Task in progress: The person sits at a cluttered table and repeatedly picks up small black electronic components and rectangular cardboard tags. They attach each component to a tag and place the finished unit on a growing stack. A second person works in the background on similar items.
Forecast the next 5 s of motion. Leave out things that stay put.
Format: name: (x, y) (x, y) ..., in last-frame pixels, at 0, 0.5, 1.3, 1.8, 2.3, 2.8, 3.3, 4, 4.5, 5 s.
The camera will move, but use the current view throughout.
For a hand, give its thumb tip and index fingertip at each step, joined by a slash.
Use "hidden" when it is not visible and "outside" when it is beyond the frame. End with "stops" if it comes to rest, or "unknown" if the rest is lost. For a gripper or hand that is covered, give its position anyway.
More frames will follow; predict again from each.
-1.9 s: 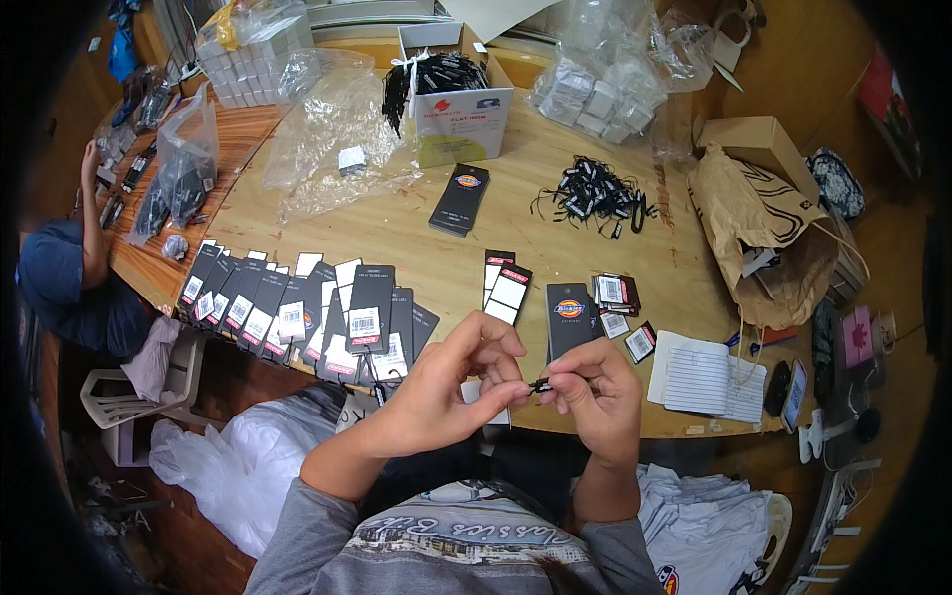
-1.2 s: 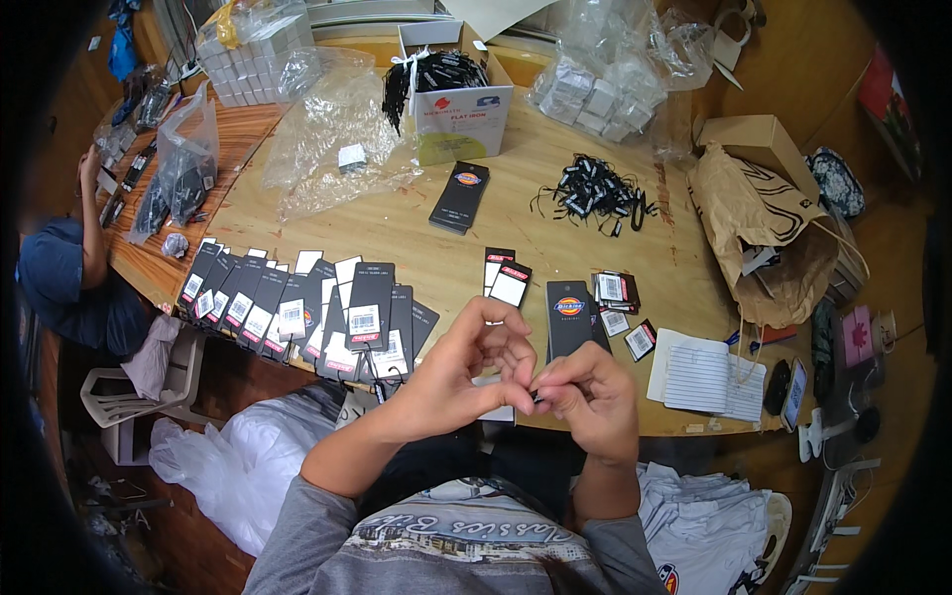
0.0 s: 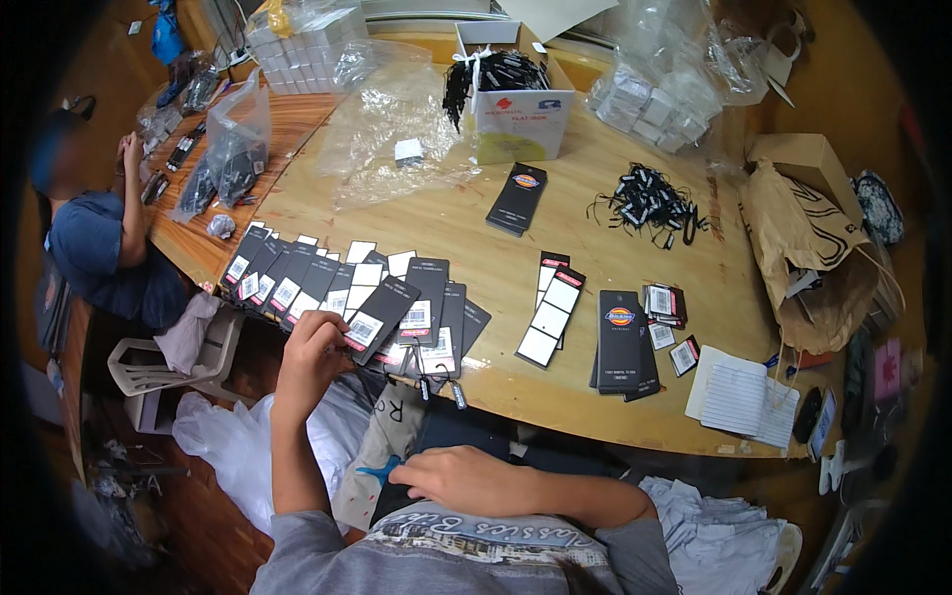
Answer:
long white-panel tag: (550, 317) (550, 317) (568, 315) (559, 422) (562, 425) (556, 429) (553, 432) (567, 438) stops
black Dickies logo tag: (620, 338) (620, 338) (647, 332) (582, 365) (583, 364) (586, 370) (585, 373) (590, 396) stops
small barcode tag: (684, 356) (684, 356) (684, 356) (684, 356) (689, 352) (700, 338) (708, 327) (593, 368) stops
left hand: (340, 353)/(341, 339) (531, 330)/(559, 257) (565, 288)/(566, 278) (562, 343)/(559, 339) (566, 339)/(566, 329) (574, 350)/(581, 330) (576, 353)/(583, 337) (584, 374)/(586, 349) (577, 374)/(584, 357) (575, 375)/(582, 358)
right hand: (414, 496)/(400, 476) (628, 366)/(618, 282) (628, 312)/(633, 275) (686, 358)/(705, 337) (681, 353)/(703, 337) (713, 324)/(715, 321) (697, 334)/(701, 311) (590, 334)/(603, 321) (668, 239)/(670, 237) (669, 249)/(671, 246)

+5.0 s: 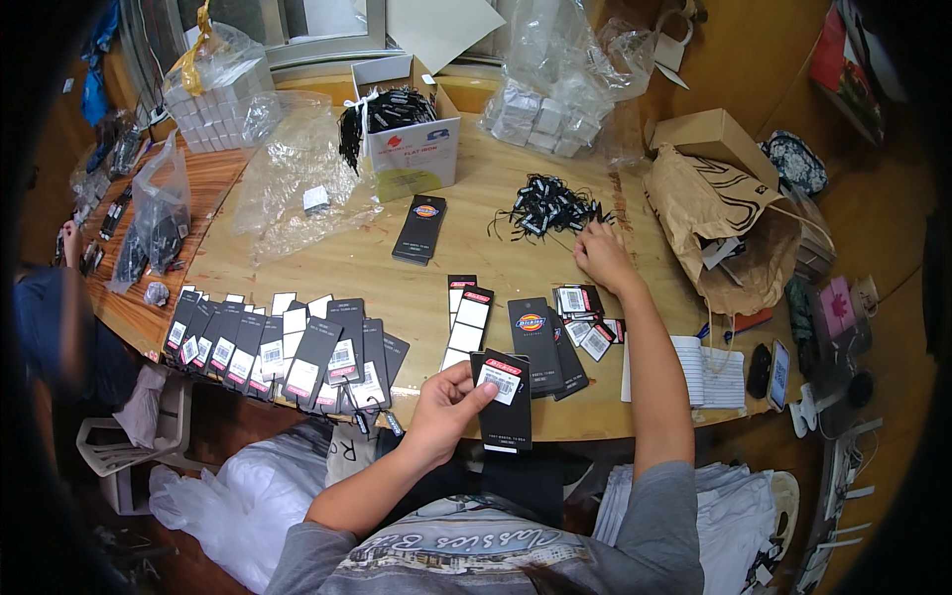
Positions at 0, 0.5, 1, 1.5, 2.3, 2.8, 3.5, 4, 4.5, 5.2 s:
long white-panel tag: (500, 449) (498, 448) (516, 431) hidden hidden hidden hidden hidden hidden hidden
black Dickies logo tag: (504, 405) (503, 403) (535, 380) (532, 408) (462, 373) (459, 371) (480, 373) (483, 378) (490, 368) (480, 377)
small barcode tag: (500, 379) (500, 378) (543, 351) (535, 387) (477, 347) (485, 360) (500, 366) (496, 374) hidden hidden
black cord with plastic seal: (593, 226) (624, 230) (531, 290) (557, 313) (514, 405) (510, 383) hidden hidden (503, 406) hidden
left hand: (495, 387)/(500, 369) (495, 385)/(500, 369) (533, 360)/(542, 341) (526, 394)/(533, 383) (476, 353)/(473, 330) (474, 374)/(471, 351) (471, 392)/(483, 352) (463, 389)/(480, 359) (470, 384)/(484, 346) (446, 390)/(470, 362)
right hand: (579, 250)/(581, 246) (624, 211)/(626, 207) (543, 301)/(547, 287) (581, 299)/(586, 285) (547, 356)/(555, 348) (503, 357)/(510, 360) (513, 355)/(524, 353) (501, 376)/(517, 369) (504, 367)/(518, 362) (485, 384)/(503, 373)

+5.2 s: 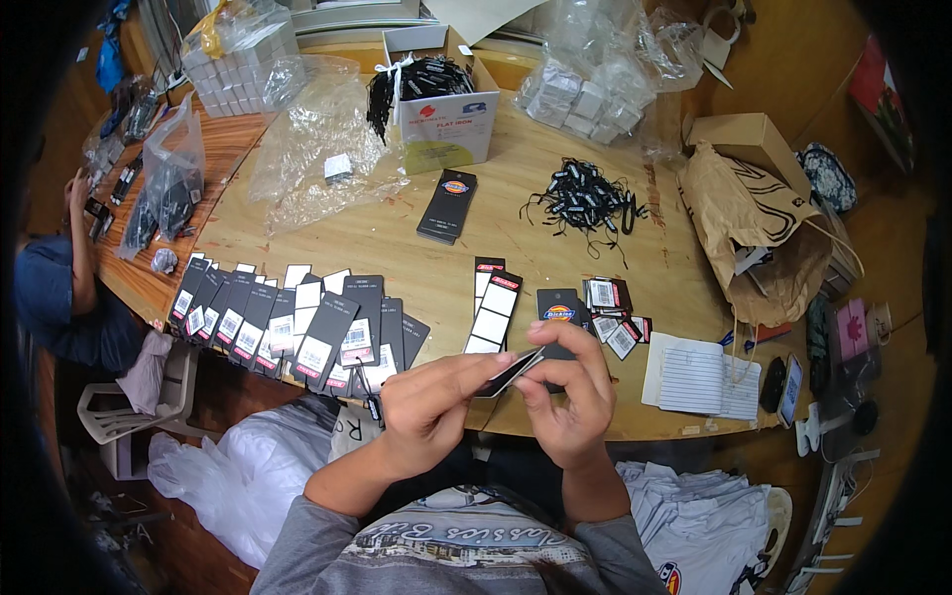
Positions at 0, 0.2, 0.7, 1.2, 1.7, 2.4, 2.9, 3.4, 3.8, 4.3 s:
long white-panel tag: hidden hidden hidden hidden (475, 415) (490, 416) (481, 426) (479, 439) (488, 444) (464, 438)
black Dickies logo tag: (509, 373) (514, 375) (484, 398) (478, 404) (482, 411) (503, 415) (496, 445) (504, 419) (515, 421) (492, 429)
small barcode tag: hidden hidden (496, 390) (493, 399) hidden hidden hidden (518, 404) (533, 402) (502, 413)
black cord with plastic seal: hidden hidden hidden hidden hidden hidden (493, 400) (568, 393) (574, 385) (485, 383)
left hand: (470, 384)/(501, 356) (469, 388)/(508, 361) (478, 378)/(500, 367) (494, 378)/(505, 379) (499, 387)/(503, 385) (500, 385)/(493, 366) (476, 376)/(459, 367) (459, 348)/(466, 316) (495, 404)/(506, 397) (444, 339)/(447, 339)
right hand: (513, 380)/(534, 371) (511, 380)/(531, 373) (507, 384)/(530, 370) (506, 394)/(521, 386) (510, 397)/(518, 391) (499, 397)/(509, 373) (511, 432)/(519, 415) (529, 388)/(528, 377) (543, 383)/(543, 371) (512, 398)/(512, 382)

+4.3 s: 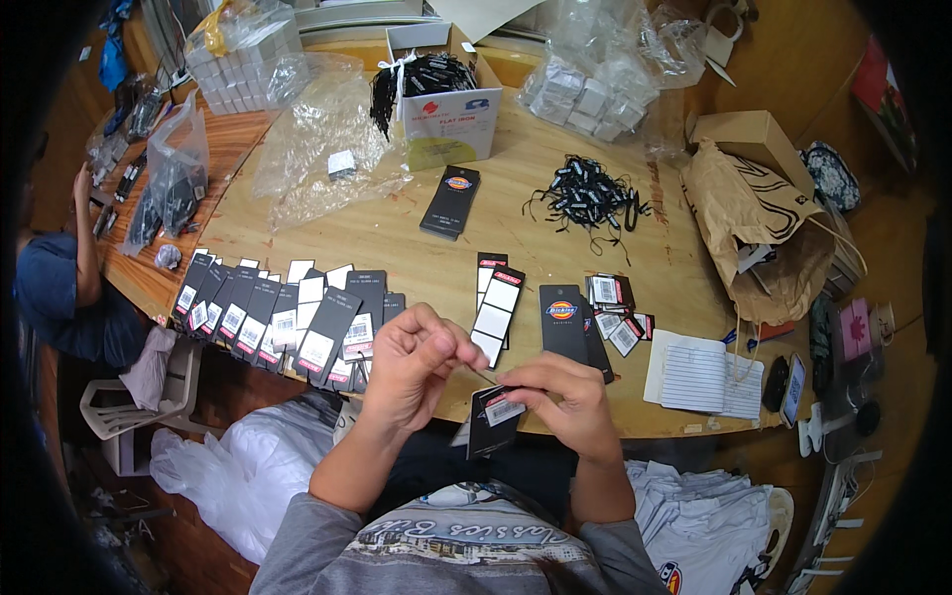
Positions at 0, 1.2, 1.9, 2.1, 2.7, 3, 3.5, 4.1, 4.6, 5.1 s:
black Dickies logo tag: (492, 424) hidden (505, 410) (483, 395) (342, 293) (290, 314) stops
small barcode tag: (503, 408) hidden hidden hidden (322, 320) (281, 334) (283, 347) stops
black cord with plastic seal: (486, 378) (534, 376) (532, 392) (527, 401) (334, 417) (288, 399) hidden hidden hidden hidden
long white-panel tag: (497, 315) (497, 315) (497, 315) (497, 315) (497, 315) (497, 315) (497, 315) (499, 316) (513, 388) hidden
black Dickies logo tag: (562, 324) (562, 324) (562, 324) (562, 324) (562, 324) (562, 324) (562, 324) (570, 332) (535, 373) (519, 379)
left hand: (445, 333)/(448, 334) (515, 381)/(507, 353) (525, 392)/(522, 350) (523, 408)/(521, 365) (313, 372)/(309, 357) (275, 368)/(277, 356) (448, 346)/(461, 282) (495, 299)/(500, 260) (515, 338)/(511, 325) (507, 337)/(495, 338)
right hand: (514, 394)/(513, 378) (548, 370)/(545, 362) (541, 382)/(539, 378) (533, 396)/(535, 390) (374, 464)/(338, 436) (350, 486)/(339, 478) (576, 365)/(560, 282) (563, 333)/(563, 277) (603, 314)/(612, 289) (638, 331)/(651, 322)

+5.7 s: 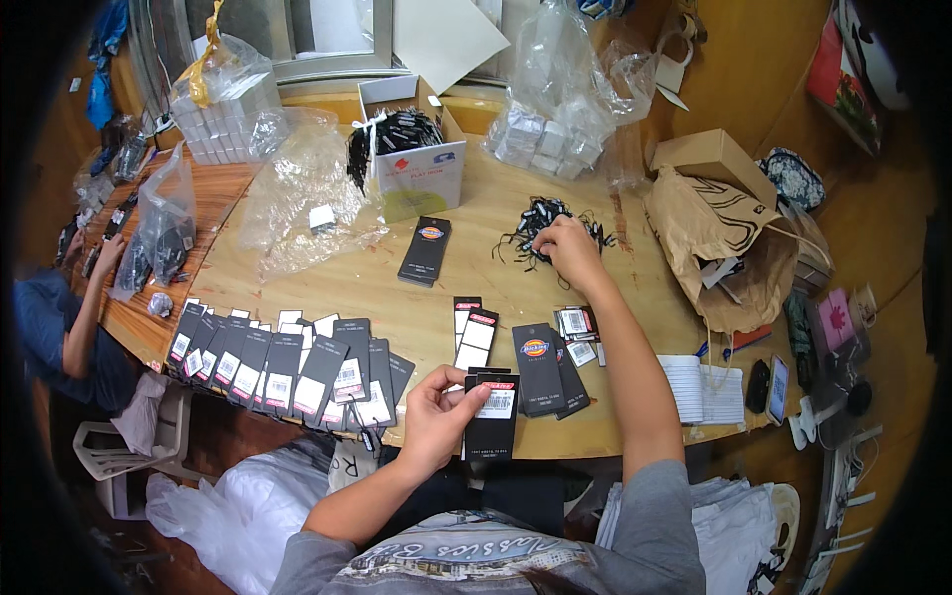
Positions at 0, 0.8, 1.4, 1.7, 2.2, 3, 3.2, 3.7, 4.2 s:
black Dickies logo tag: (491, 419) (482, 435) (481, 436) (486, 439) (484, 444) (487, 442) (491, 444) (536, 455) (482, 435)
small barcode tag: (495, 400) (491, 414) (490, 416) (493, 419) (490, 424) (480, 416) (492, 421) (551, 442) (491, 414)
black cord with plastic seal: hidden (557, 209) (594, 207) (611, 237) (620, 290) (595, 257) (626, 249) (562, 398) (564, 412)
left hand: (483, 386)/(475, 382) (476, 401)/(468, 396) (477, 405)/(469, 398) (480, 407)/(472, 402) (479, 412)/(468, 408) (463, 405)/(466, 402) (475, 410)/(489, 404) (533, 431)/(544, 425) (481, 404)/(483, 399)
right hand: (544, 249)/(541, 249) (566, 192)/(565, 190) (610, 185)/(611, 184) (638, 217)/(639, 217) (652, 280)/(651, 281) (599, 250)/(600, 251) (648, 222)/(645, 228) (599, 368)/(584, 362) (613, 401)/(604, 396)

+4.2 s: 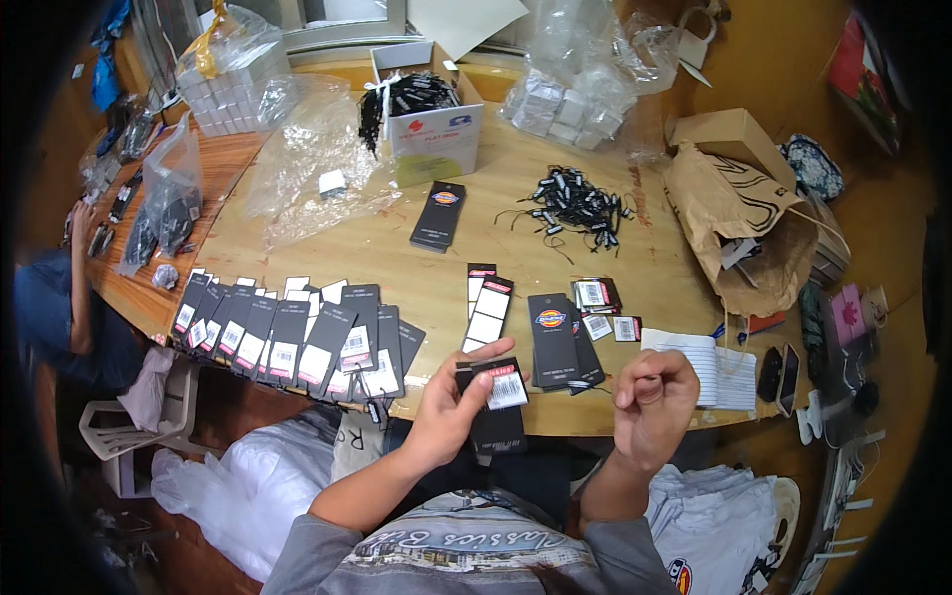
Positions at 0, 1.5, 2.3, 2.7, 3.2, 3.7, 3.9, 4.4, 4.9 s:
long white-panel tag: hidden hidden hidden hidden hidden (510, 382) (506, 390) (467, 426) (469, 441)
black Dickies logo tag: (495, 409) (486, 385) (516, 379) (494, 384) (502, 386) (525, 370) (521, 377) (511, 391) (501, 403)
black cord with plastic seal: (582, 387) hidden hidden hidden hidden hidden hidden (499, 363) (514, 367)
left hand: (493, 376)/(496, 371) (478, 390)/(483, 359) (475, 405)/(499, 373) (464, 382)/(473, 363) (474, 391)/(486, 369) (470, 405)/(496, 376) (471, 411)/(497, 383) (492, 402)/(493, 389) (484, 399)/(478, 396)
right hand: (634, 377)/(624, 371) (522, 386)/(533, 380) (520, 386)/(528, 383) (514, 390)/(529, 384) (506, 389)/(522, 385) (509, 385)/(523, 383) (508, 392)/(523, 389) (503, 406)/(512, 398) (497, 411)/(507, 389)

